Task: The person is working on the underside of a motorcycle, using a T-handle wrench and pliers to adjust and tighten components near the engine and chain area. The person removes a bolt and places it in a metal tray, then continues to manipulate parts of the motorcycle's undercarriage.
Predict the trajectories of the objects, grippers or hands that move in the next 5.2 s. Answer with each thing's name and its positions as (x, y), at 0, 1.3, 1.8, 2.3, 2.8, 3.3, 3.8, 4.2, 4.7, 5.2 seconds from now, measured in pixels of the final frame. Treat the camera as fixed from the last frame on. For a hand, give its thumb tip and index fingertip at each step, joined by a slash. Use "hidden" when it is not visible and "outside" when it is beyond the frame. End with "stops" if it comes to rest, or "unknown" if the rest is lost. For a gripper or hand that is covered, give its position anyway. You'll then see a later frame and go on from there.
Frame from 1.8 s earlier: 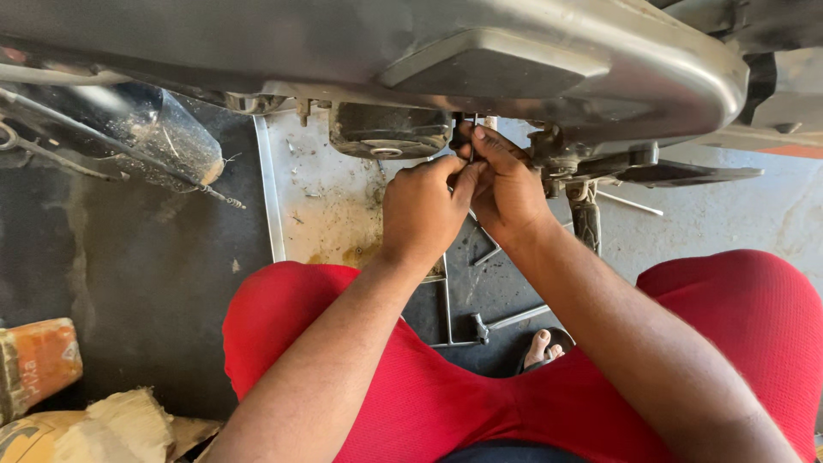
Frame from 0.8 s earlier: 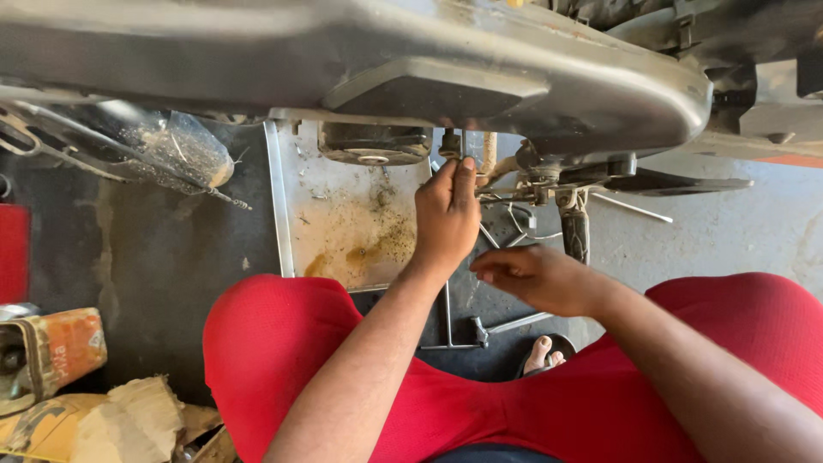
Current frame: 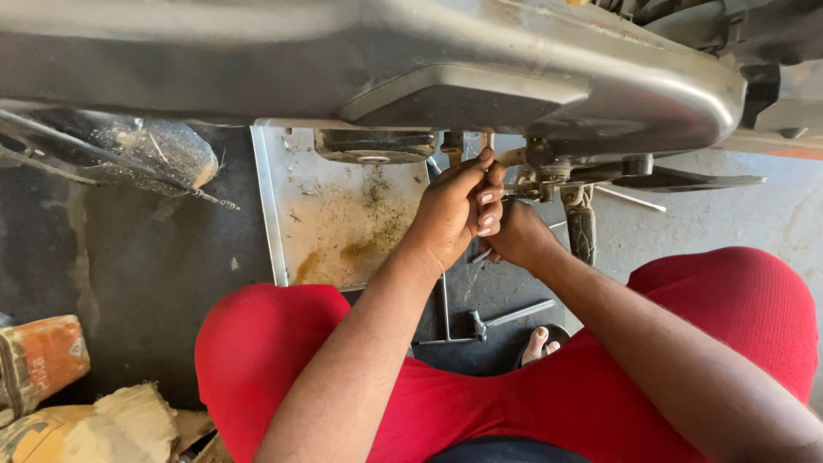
thin metal Allen key: (489, 145) (484, 146) (486, 147) (482, 141) (475, 142) (468, 140) (472, 139) (474, 138) (469, 167) (452, 222)
left hand: (485, 153)/(493, 181) (490, 159)/(494, 182) (492, 163)/(494, 175) (479, 152)/(493, 191) (466, 147)/(474, 182) (454, 145)/(461, 184) (467, 145)/(471, 183) (469, 146)/(479, 186) (453, 192)/(438, 208) (387, 255)/(378, 226)
right hand: (479, 223)/(485, 238) (472, 238)/(469, 235) (468, 242)/(470, 241) (473, 246)/(473, 250) (466, 291)/(476, 280) (482, 217)/(471, 224) (462, 223)/(465, 225) (502, 219)/(484, 202) (476, 167)/(454, 172) (464, 219)/(453, 221)

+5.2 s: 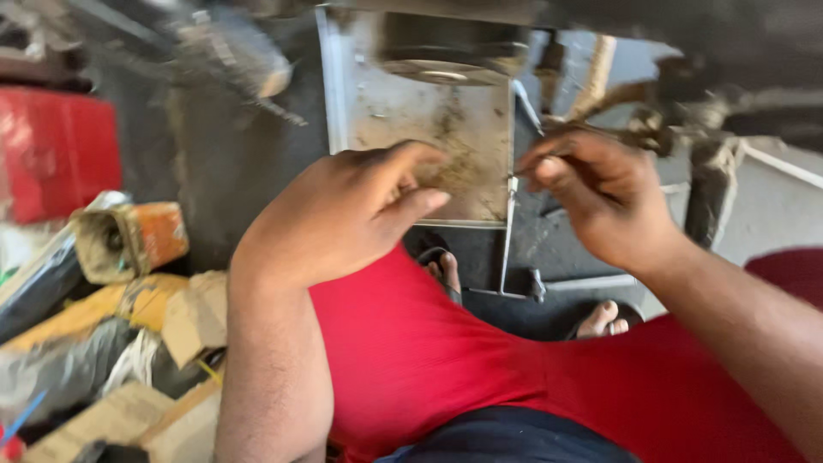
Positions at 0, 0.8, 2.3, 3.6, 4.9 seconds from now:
red-handled pliers: hidden hidden (347, 142) (555, 285) (525, 270)
thin metal Allen key: (527, 168) (529, 171) hidden (603, 52) (593, 58)
left hand: (436, 200)/(433, 163) (248, 244)/(243, 233) (400, 384)/(367, 418) (616, 79)/(621, 77) (597, 71)/(604, 64)
right hand: (544, 166)/(528, 167) (536, 160)/(533, 152) (517, 316)/(514, 308) (578, 250)/(557, 258) (545, 252)/(528, 266)

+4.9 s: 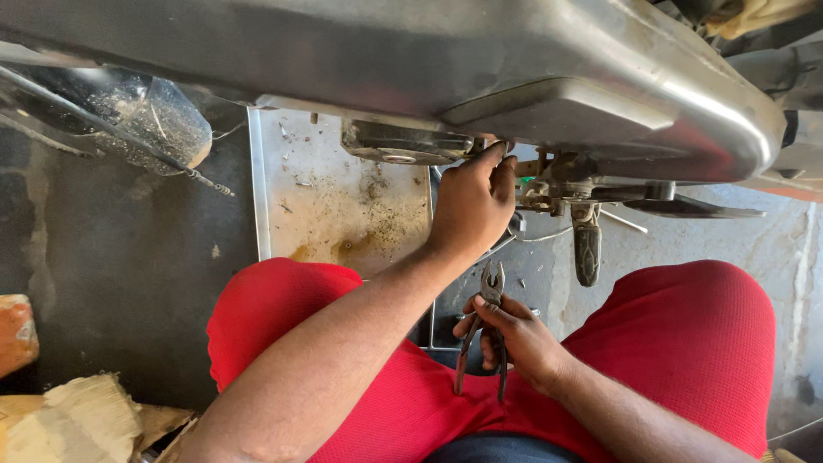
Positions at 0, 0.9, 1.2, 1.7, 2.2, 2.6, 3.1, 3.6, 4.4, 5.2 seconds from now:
red-handled pliers: (489, 311) (536, 268) (535, 257) (532, 263) (538, 257) (504, 278) (500, 266) (504, 260) (511, 248) (505, 243)
thin metal Allen key: (507, 150) hidden hidden hidden hidden hidden hidden hidden (521, 170) (512, 149)
left hand: (512, 159)/(514, 154) (512, 144)/(531, 143) (513, 144)/(529, 142) (518, 143)/(532, 139) (518, 139)/(531, 141) (517, 140)/(533, 140) (517, 142)/(533, 141) (515, 140)/(531, 142) (513, 142)/(531, 140) (506, 140)/(536, 153)
right hand: (483, 298)/(469, 313) (593, 287)/(549, 243) (594, 265)/(561, 227) (595, 266)/(560, 226) (585, 292)/(560, 250) (529, 316)/(491, 256) (515, 288)/(482, 250) (515, 294)/(482, 250) (532, 254)/(491, 260) (518, 232)/(509, 271)

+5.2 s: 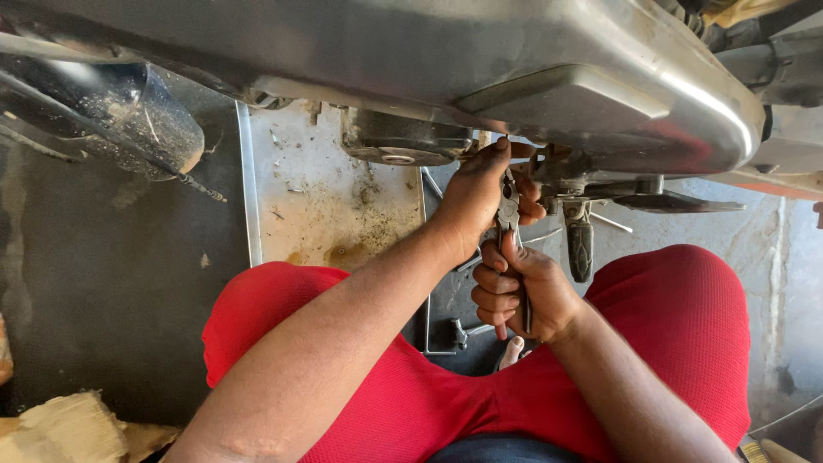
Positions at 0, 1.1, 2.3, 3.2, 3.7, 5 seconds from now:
red-handled pliers: (509, 234) (498, 218) (500, 255) (496, 235) (493, 234) (529, 242)
thin metal Allen key: (507, 149) (502, 159) (488, 164) (495, 158) (489, 158) (479, 161)
left hand: (501, 140)/(529, 153) (519, 211)/(509, 229) (486, 171)/(500, 170) (485, 148)/(493, 148) (485, 145)/(493, 149) (503, 164)/(514, 160)
right hand: (515, 229)/(507, 267) (498, 250)/(479, 246) (500, 263)/(478, 251) (520, 242)/(487, 249) (518, 235)/(496, 271) (512, 283)/(521, 274)

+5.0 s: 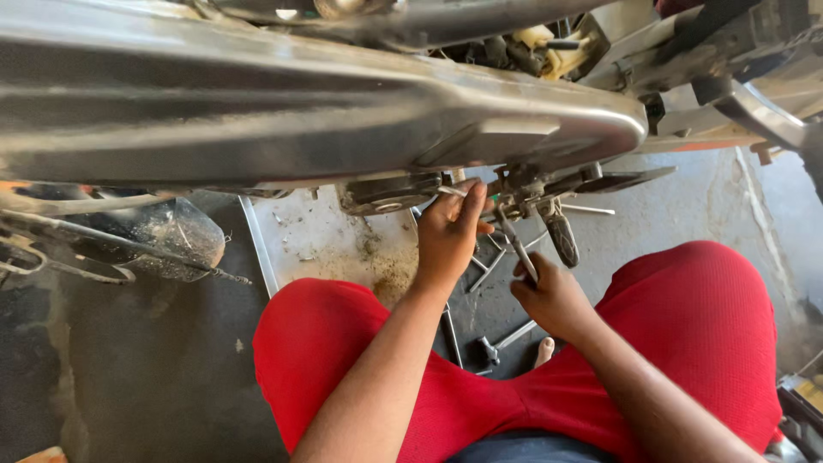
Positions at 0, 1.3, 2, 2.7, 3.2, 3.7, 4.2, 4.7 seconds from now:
red-handled pliers: (518, 247) (463, 320) stops
left hand: (471, 189)/(481, 183) (457, 223)/(450, 223) (464, 207)/(459, 202) (450, 208)/(467, 211) (488, 265)/(482, 265) (463, 193)/(459, 204) (462, 202)/(453, 228) (462, 205)/(466, 216)
right hand: (514, 286)/(520, 276) (441, 183)/(433, 195) (449, 179)/(443, 189) (460, 177)/(448, 188) (450, 178)/(441, 181) (443, 174)/(428, 175) (444, 180)/(435, 179) (451, 179)/(443, 190)

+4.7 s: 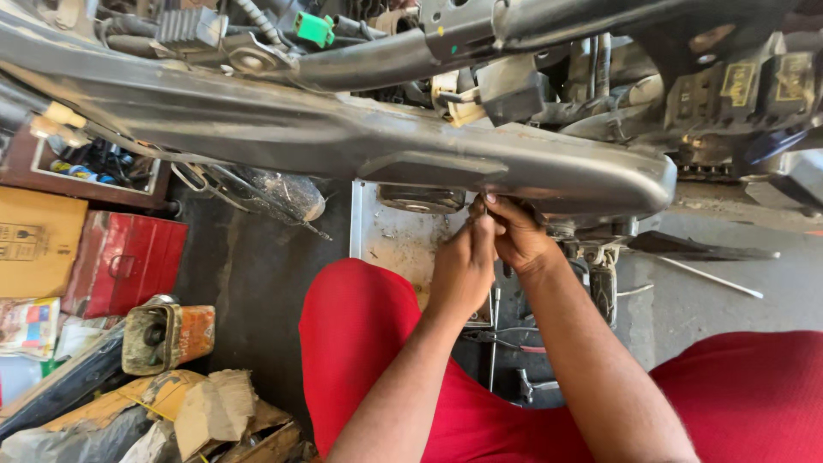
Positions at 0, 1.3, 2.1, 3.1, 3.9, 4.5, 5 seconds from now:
left hand: (485, 223)/(497, 236) (442, 223)/(441, 249) (438, 217)/(441, 238) (446, 224)/(451, 245) (452, 228)/(463, 247) (470, 227)/(487, 226) (486, 229)/(491, 239)
right hand: (492, 196)/(485, 205) (496, 196)/(494, 198) (501, 191)/(495, 197) (500, 198)/(496, 197) (504, 185)/(491, 188) stops

